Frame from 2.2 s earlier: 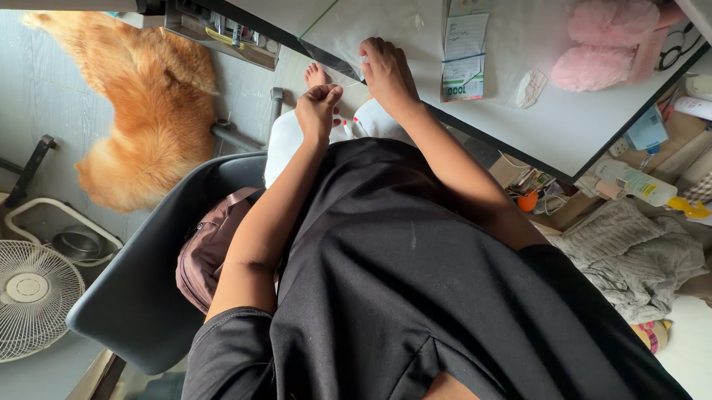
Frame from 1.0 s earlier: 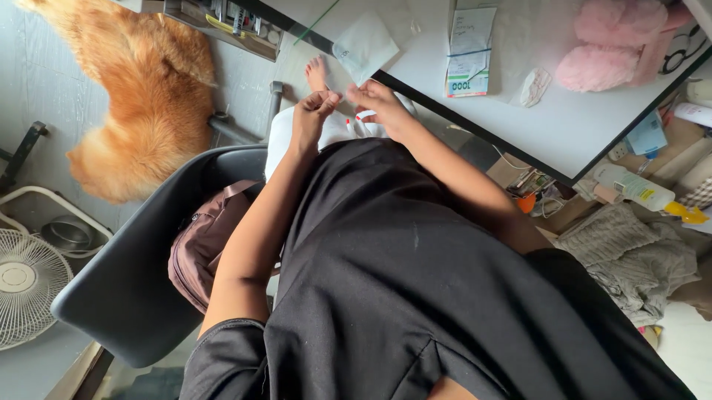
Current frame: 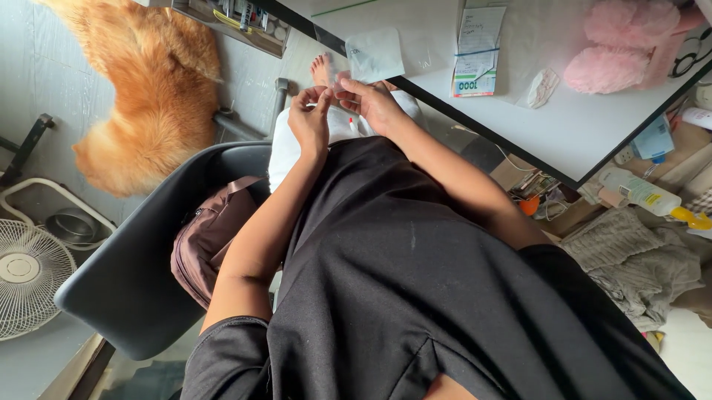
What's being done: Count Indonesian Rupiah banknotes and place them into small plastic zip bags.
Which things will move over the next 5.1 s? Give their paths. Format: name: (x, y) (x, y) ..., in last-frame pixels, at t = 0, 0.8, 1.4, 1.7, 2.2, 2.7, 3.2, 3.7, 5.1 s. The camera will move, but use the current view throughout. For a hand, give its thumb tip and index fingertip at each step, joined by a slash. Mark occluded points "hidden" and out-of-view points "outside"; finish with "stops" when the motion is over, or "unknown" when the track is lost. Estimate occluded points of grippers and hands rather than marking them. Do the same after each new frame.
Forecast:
clear zip bag with green seal: (373, 40) (369, 43) (367, 42) (369, 44) (366, 53) (407, 48) (397, 30) (398, 28) (409, 39)
left hand: (328, 89)/(325, 93) (327, 86)/(324, 88) (323, 81)/(326, 84) (322, 79)/(324, 82) (366, 74)/(362, 69) (411, 108)/(430, 81) (409, 75)/(433, 45) (401, 90)/(405, 47) unknown
right hand: (345, 81)/(337, 79) (344, 84)/(337, 87) (356, 76)/(348, 80) (382, 79)/(368, 90) (417, 84)/(385, 78) (431, 76)/(417, 66) (434, 57)/(429, 57) (397, 82)/(409, 45) (435, 20)/outside

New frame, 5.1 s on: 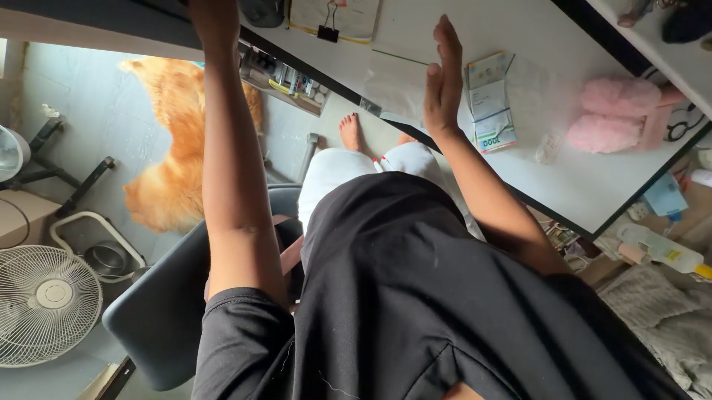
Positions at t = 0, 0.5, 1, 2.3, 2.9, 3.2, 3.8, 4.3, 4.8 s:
right hand: (431, 65)/(438, 26) (319, 23)/(311, 10) (275, 17)/(292, 26) (345, 68)/(347, 51) (336, 114)/(327, 124) (404, 145)/(392, 140) (436, 105)/(436, 107) (430, 103)/(443, 94) (424, 94)/(435, 86)

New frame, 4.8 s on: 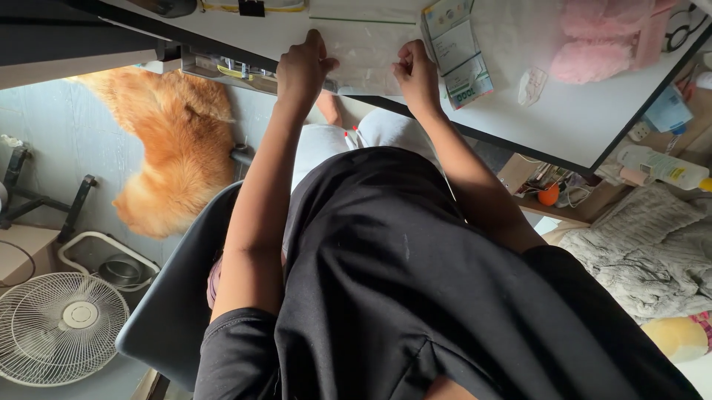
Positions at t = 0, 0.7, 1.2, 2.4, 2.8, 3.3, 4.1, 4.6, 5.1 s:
clear zip bag with green seal: (363, 53) (360, 52) (359, 50) (378, 96) (393, 131) (491, 118) (598, 140) (615, 139) (641, 134)
left hand: (336, 62)/(318, 55) (333, 56)/(315, 45) (368, 110)/(369, 71) (337, 82)/(338, 77) (378, 48)/(368, 54) (427, 85)/(429, 85) (583, 107)/(554, 106) (613, 85)/(566, 97) (592, 91)/(580, 95)
right hand: (392, 64)/(402, 54) (390, 65)/(399, 55) (368, 108)/(366, 72) (396, 102)/(405, 83) (411, 101)/(412, 95) (503, 75)/(496, 83) (551, 135)/(572, 116) (573, 105)/(567, 109) (585, 101)/(577, 111)

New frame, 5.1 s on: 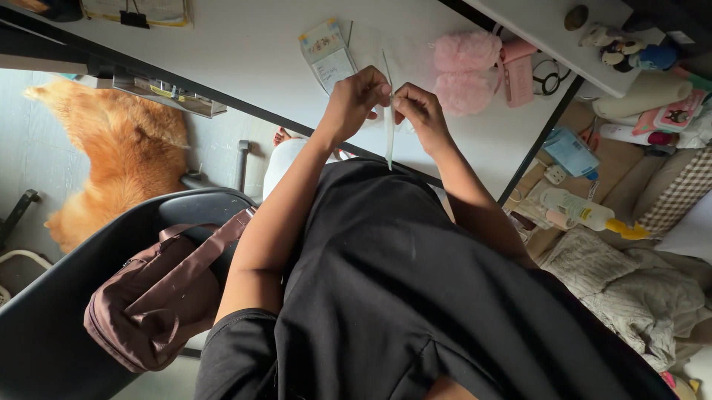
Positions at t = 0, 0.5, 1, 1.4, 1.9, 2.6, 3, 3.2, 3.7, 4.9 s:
clear zip bag with green seal: (389, 113) (378, 109) (366, 74) (370, 65) (379, 81) (403, 84) (415, 76) (411, 79) (393, 84) (378, 69)
stack of banknotes with paper slips: (330, 58) (330, 58) (330, 58) (330, 58) (330, 58) (330, 58) (337, 66) (344, 68) (334, 28) (397, 115)
left hand: (387, 87)/(384, 93) (389, 92)/(378, 92) (391, 97)/(381, 95) (389, 90)/(380, 87) (386, 87)/(380, 72) (372, 108)/(369, 81) (344, 77)/(307, 67) (341, 78)/(318, 66) (330, 43)/(298, 16) (396, 119)/(424, 87)
right hand: (395, 100)/(395, 111) (400, 104)/(404, 106) (387, 108)/(393, 95) (394, 99)/(400, 96) (402, 93)/(408, 81) (448, 84)/(435, 60) (469, 80)/(458, 52) (463, 84)/(452, 54) (442, 86)/(430, 52) (437, 123)/(433, 79)

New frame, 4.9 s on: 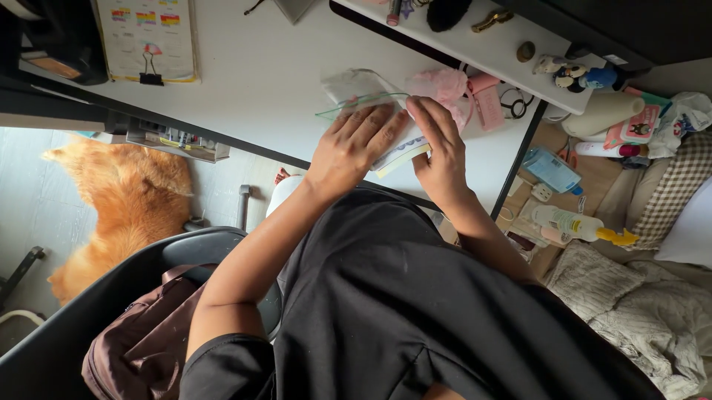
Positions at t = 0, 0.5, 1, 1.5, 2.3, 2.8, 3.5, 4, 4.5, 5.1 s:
clear zip bag with green seal: (362, 100) (343, 119) (337, 133) (337, 143) (445, 118) (376, 164) (359, 78) stops
stack of banknotes with paper slips: (384, 139) (416, 151) (394, 155) (388, 166) (389, 151) (311, 94) (336, 89) (327, 63) (357, 50) (298, 123)
blue rubber band: hidden hidden hidden hidden hidden (326, 108) (357, 115) (324, 143) (307, 108) (280, 52)
left hand: (381, 141)/(402, 110) (400, 159)/(411, 118) (376, 149)/(381, 121) (371, 160)/(365, 151) (385, 141)/(386, 121) (294, 77)/(293, 74) (343, 115)/(330, 93) (339, 144)/(325, 142) (305, 194)/(322, 189) (294, 98)/(312, 37)
right hand: (420, 142)/(410, 103) (404, 133)/(408, 92) (422, 155)/(404, 114) (405, 157)/(376, 126) (449, 109)/(446, 80) (386, 177)/(383, 153) (355, 71)/(321, 69) (339, 49)/(319, 47) (379, 31)/(358, 28) (319, 132)/(284, 125)

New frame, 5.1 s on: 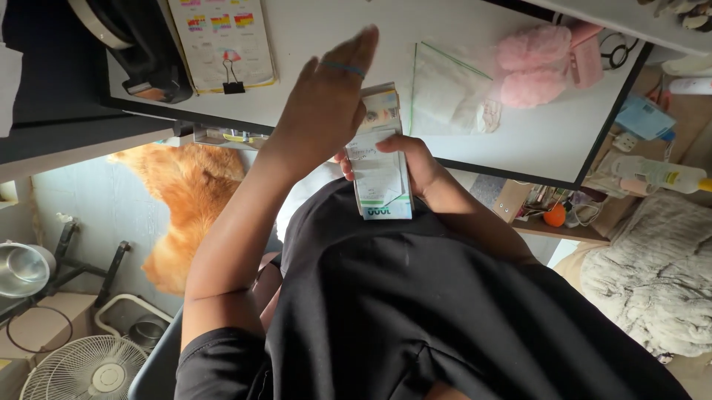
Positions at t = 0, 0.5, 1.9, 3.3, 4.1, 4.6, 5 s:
stack of banknotes with paper slips: (378, 153) (376, 167) (475, 67) (413, 196) (396, 201) (388, 165) (403, 107)
blue rubber band: (343, 69) (350, 94) (322, 118) (381, 172) (409, 152) (447, 143) (422, 115)
left hand: (358, 113)/(377, 50) (358, 131)/(377, 90) (307, 104)/(320, 75) (402, 190)/(422, 120) (399, 192)/(394, 173) (396, 156)/(416, 122) (398, 101)/(396, 79)
right hand: (384, 146)/(344, 138) (380, 162)/(342, 150) (480, 56)/(445, 19) (394, 160)/(360, 150) (461, 146)/(448, 141) (517, 150)/(497, 140) (465, 130)/(449, 126)

